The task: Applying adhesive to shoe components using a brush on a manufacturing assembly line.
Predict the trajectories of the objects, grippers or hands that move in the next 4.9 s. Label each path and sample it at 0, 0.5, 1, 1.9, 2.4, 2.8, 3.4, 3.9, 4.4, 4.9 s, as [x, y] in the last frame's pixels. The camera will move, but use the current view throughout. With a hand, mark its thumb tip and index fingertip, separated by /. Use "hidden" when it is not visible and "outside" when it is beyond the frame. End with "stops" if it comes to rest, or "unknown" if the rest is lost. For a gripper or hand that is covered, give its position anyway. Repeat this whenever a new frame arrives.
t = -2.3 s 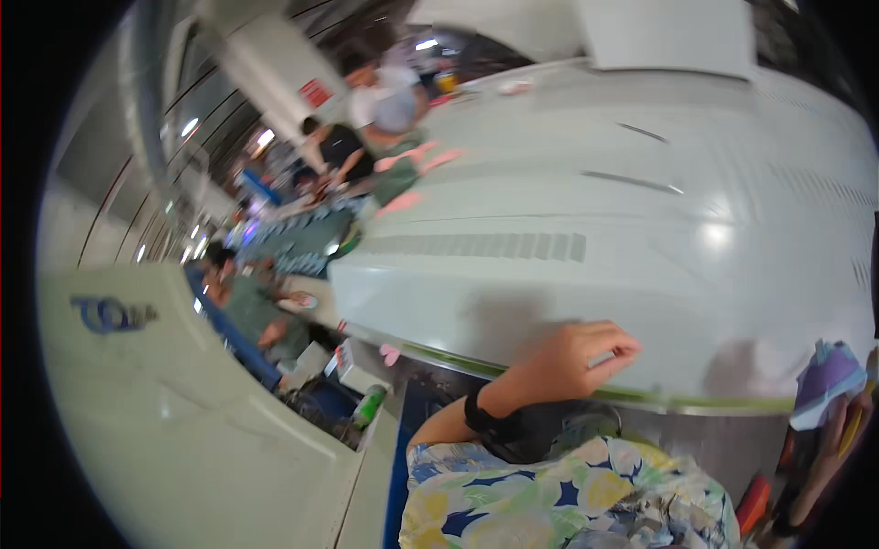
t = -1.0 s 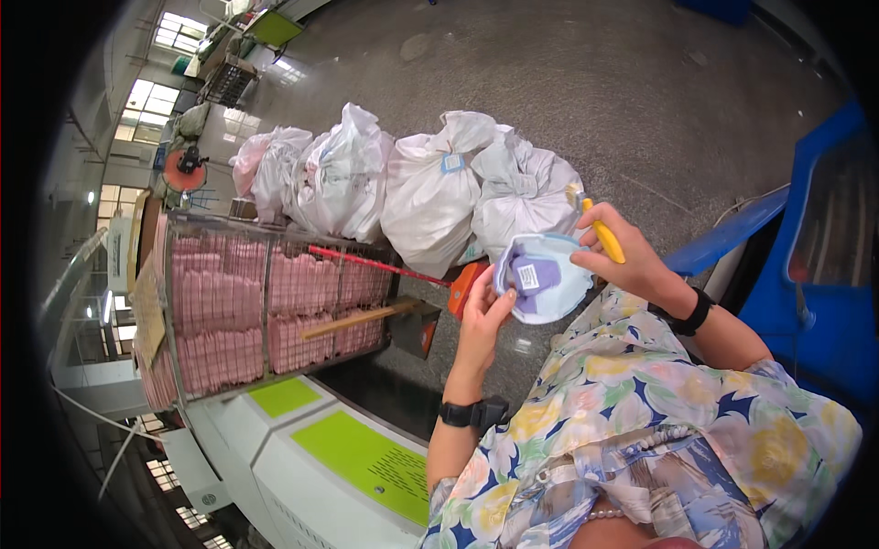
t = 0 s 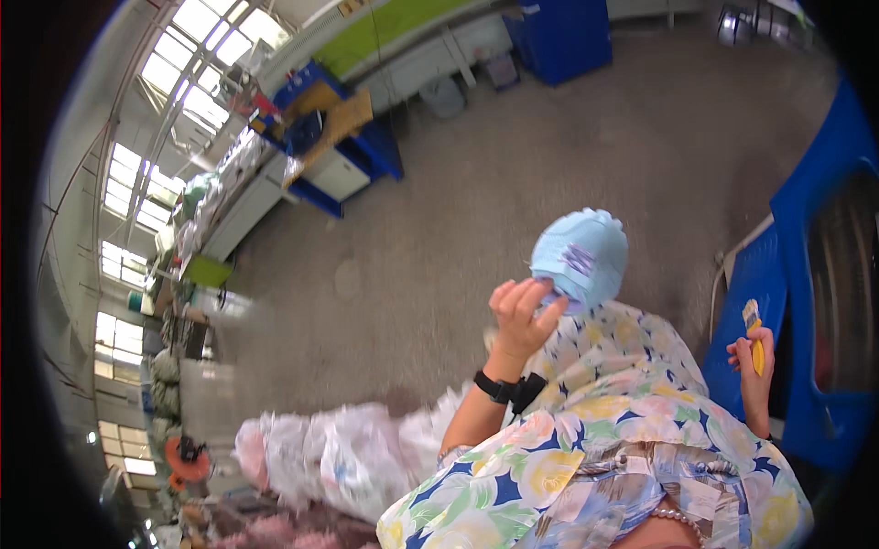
yellow-handled brush: [755, 339] [402, 210] [254, 242] [204, 305] [175, 359] [173, 362] [165, 407] [165, 426] [170, 451] [176, 466]
blue and purple shoe upper: [580, 261] [295, 245] [257, 342] [191, 350] [175, 386] [168, 395] [167, 414] [168, 432] [172, 455] [186, 484]
left hand: [551, 299]/[559, 297] [293, 262]/[300, 259] [258, 350]/[261, 350] [192, 356]/[194, 355] [174, 388]/[178, 392] [167, 396]/[171, 401] [167, 417]/[171, 419] [170, 437]/[171, 436] [172, 453]/[173, 458] [185, 482]/[187, 486]
right hand: [741, 336]/[745, 333] [397, 215]/[402, 216] [254, 248]/[256, 246] [203, 309]/[204, 309] [175, 361]/[176, 361] [174, 364]/[175, 364] [165, 409]/[165, 408] [165, 427]/[166, 427] [170, 452]/[172, 452] [176, 466]/[178, 467]

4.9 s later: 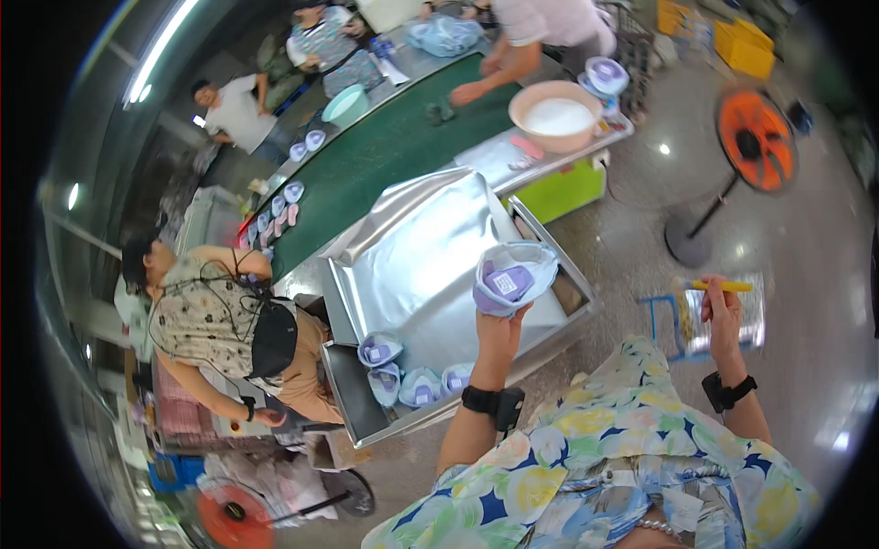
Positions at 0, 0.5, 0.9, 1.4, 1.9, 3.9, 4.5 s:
yellow-handled brush: [718, 285] [595, 102] [569, 109] [563, 107] [564, 69] [565, 59] [560, 66]
blue and purple shoe upper: [515, 277] [451, 358] [492, 302] [504, 232] [517, 201] [523, 214] [522, 198]
left hand: [507, 293]/[499, 272] [469, 301]/[445, 288] [511, 178]/[480, 180] [496, 130]/[487, 125] [529, 97]/[523, 95] [526, 92]/[531, 100] [525, 84]/[519, 85]
right hand: [718, 280]/[706, 280] [590, 100]/[592, 105] [567, 110]/[567, 110] [565, 107]/[563, 107] [561, 71]/[563, 72] [564, 62]/[560, 59] [556, 65]/[560, 69]

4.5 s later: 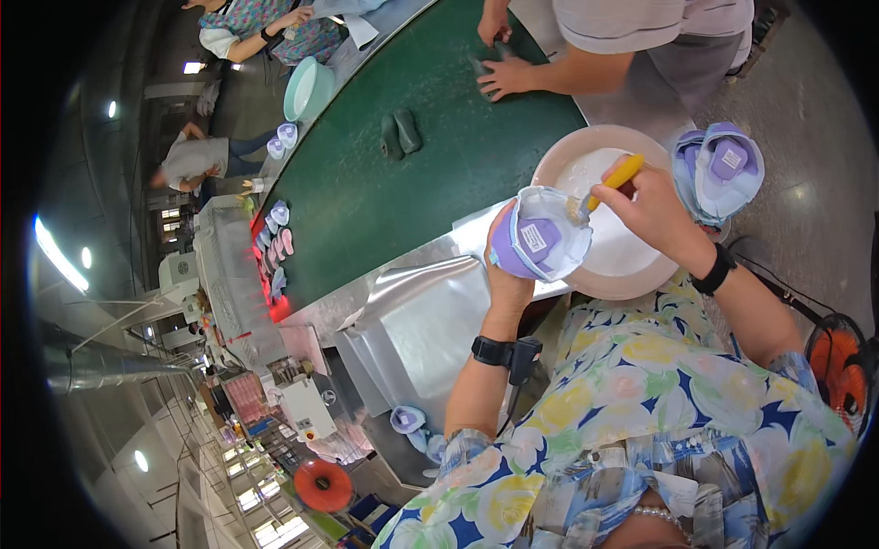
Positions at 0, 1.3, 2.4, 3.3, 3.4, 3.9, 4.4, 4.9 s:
yellow-handled brush: [607, 185] [508, 169] [611, 199] [465, 461] [445, 477] [411, 494] [388, 462] [388, 446]
blue and purple shoe upper: [541, 235] [279, 283] [290, 321] stops
left hand: [525, 229]/[518, 205] [303, 290]/[309, 290] [420, 390]/[410, 386] [492, 534]/[484, 533] [513, 537]/[511, 534] [462, 516]/[461, 511] [392, 485]/[392, 480] [314, 395]/[313, 391]
right hand: [597, 195]/[608, 186] [513, 176]/[519, 175] [613, 190]/[614, 188] [469, 467]/[464, 458] [446, 483]/[443, 474] [411, 496]/[407, 488] [387, 463]/[386, 457] [386, 444]/[385, 440]

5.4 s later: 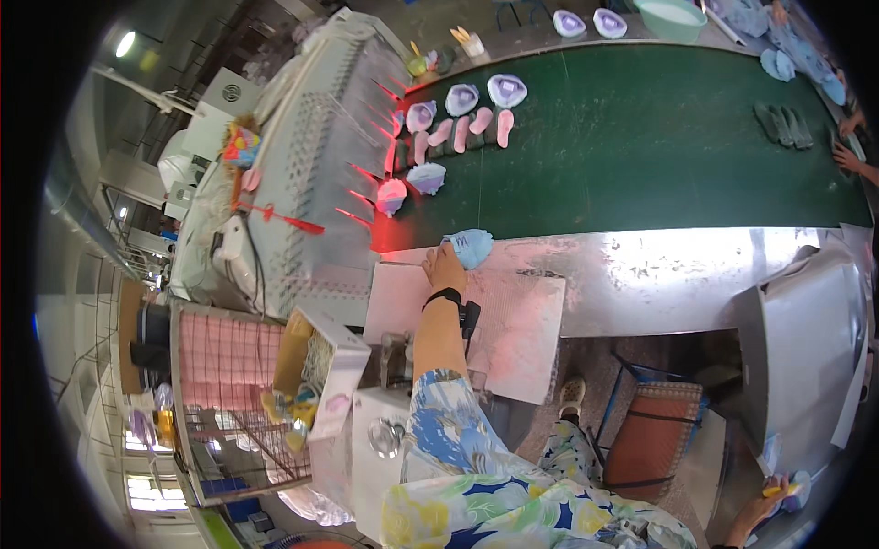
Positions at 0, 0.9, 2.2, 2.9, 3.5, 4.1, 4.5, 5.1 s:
blue and purple shoe upper: [468, 248] [440, 171] stops
blue and purple shoe upper: hidden [839, 198] [839, 198] [839, 198] [839, 198] [839, 198] [823, 199] [846, 178]
blue and purple shoe upper: [782, 490] [782, 490] [788, 466] [746, 491] [746, 491] [746, 491] [746, 491] hidden
left hand: [462, 263]/[446, 247] [542, 236]/[541, 226] [785, 495]/[792, 487] unknown

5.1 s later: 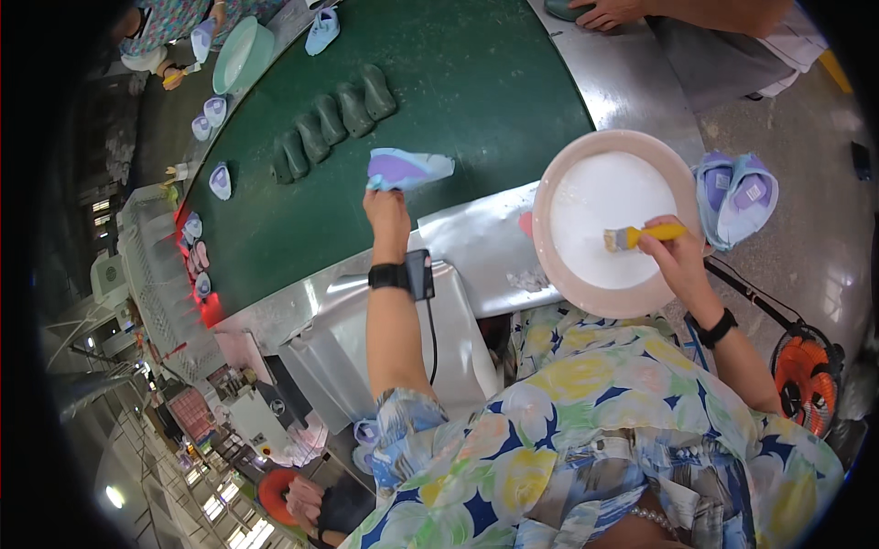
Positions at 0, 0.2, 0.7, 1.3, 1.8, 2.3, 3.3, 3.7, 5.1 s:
yellow-handled brush: [644, 235] [608, 237] [591, 263] [694, 228] [696, 218] [687, 223] [697, 270] [701, 238] [670, 215]
blue and purple shoe upper: [408, 169] [414, 210] [485, 248] [614, 273] [641, 241] [640, 228] [639, 298] [625, 277] [266, 245]
left hand: [397, 170]/[393, 162] [399, 214]/[387, 194] [446, 254]/[433, 223] [558, 257]/[557, 232] [589, 243]/[576, 210] [584, 225]/[567, 191] [603, 249]/[624, 262] [584, 238]/[594, 227] [286, 251]/[290, 240]
right hand: [648, 238]/[651, 234] [608, 250]/[609, 239] [598, 269]/[594, 262] [690, 240]/[686, 222] [694, 219]/[694, 220] [695, 217]/[687, 222] [695, 284]/[696, 268] [697, 248]/[696, 239] [682, 203]/[685, 202]

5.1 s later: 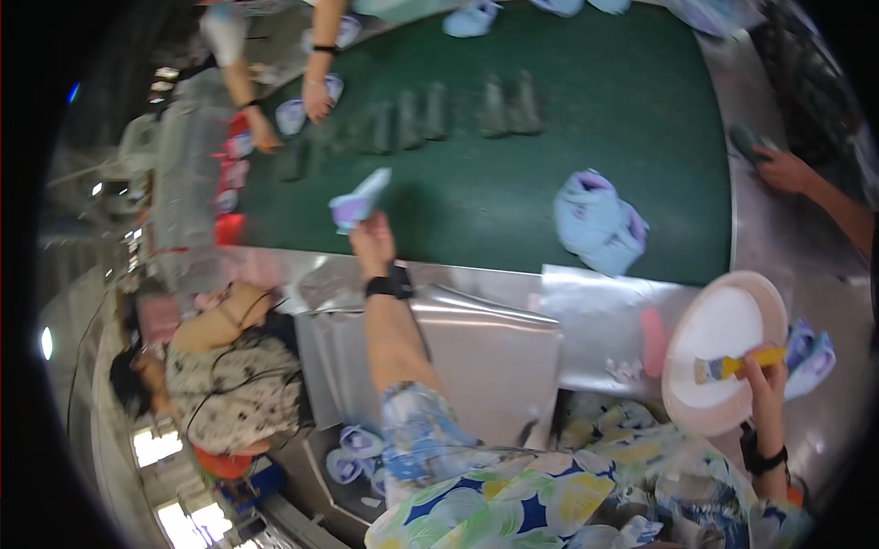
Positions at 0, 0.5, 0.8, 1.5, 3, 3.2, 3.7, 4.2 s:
yellow-handled brush: [739, 364] [740, 370] [699, 369] [749, 365] [755, 368] [738, 368] [713, 366] [709, 366]
blue and purple shoe upper: [358, 202] [301, 209] stops
blue and purple shoe upper: [588, 214] [609, 207] [609, 194] [724, 341] [736, 389] [716, 371] [376, 212] [364, 245]
blue and purple shoe upper: hidden hidden hidden [513, 254] [513, 254] [513, 254] [513, 254] [552, 288]
left hand: [377, 218]/[386, 210] [610, 182]/[598, 185] [586, 192]/[583, 168] [685, 331]/[689, 300] [681, 328]/[683, 316] [651, 307]/[657, 291] [373, 224]/[378, 217] [528, 300]/[545, 290]
right hand: [751, 359]/[753, 358] [739, 374]/[742, 373] [696, 378]/[701, 369] [751, 362]/[749, 361] [745, 379]/[754, 368] [740, 375]/[743, 369] [720, 366]/[723, 359] [710, 367]/[715, 363]

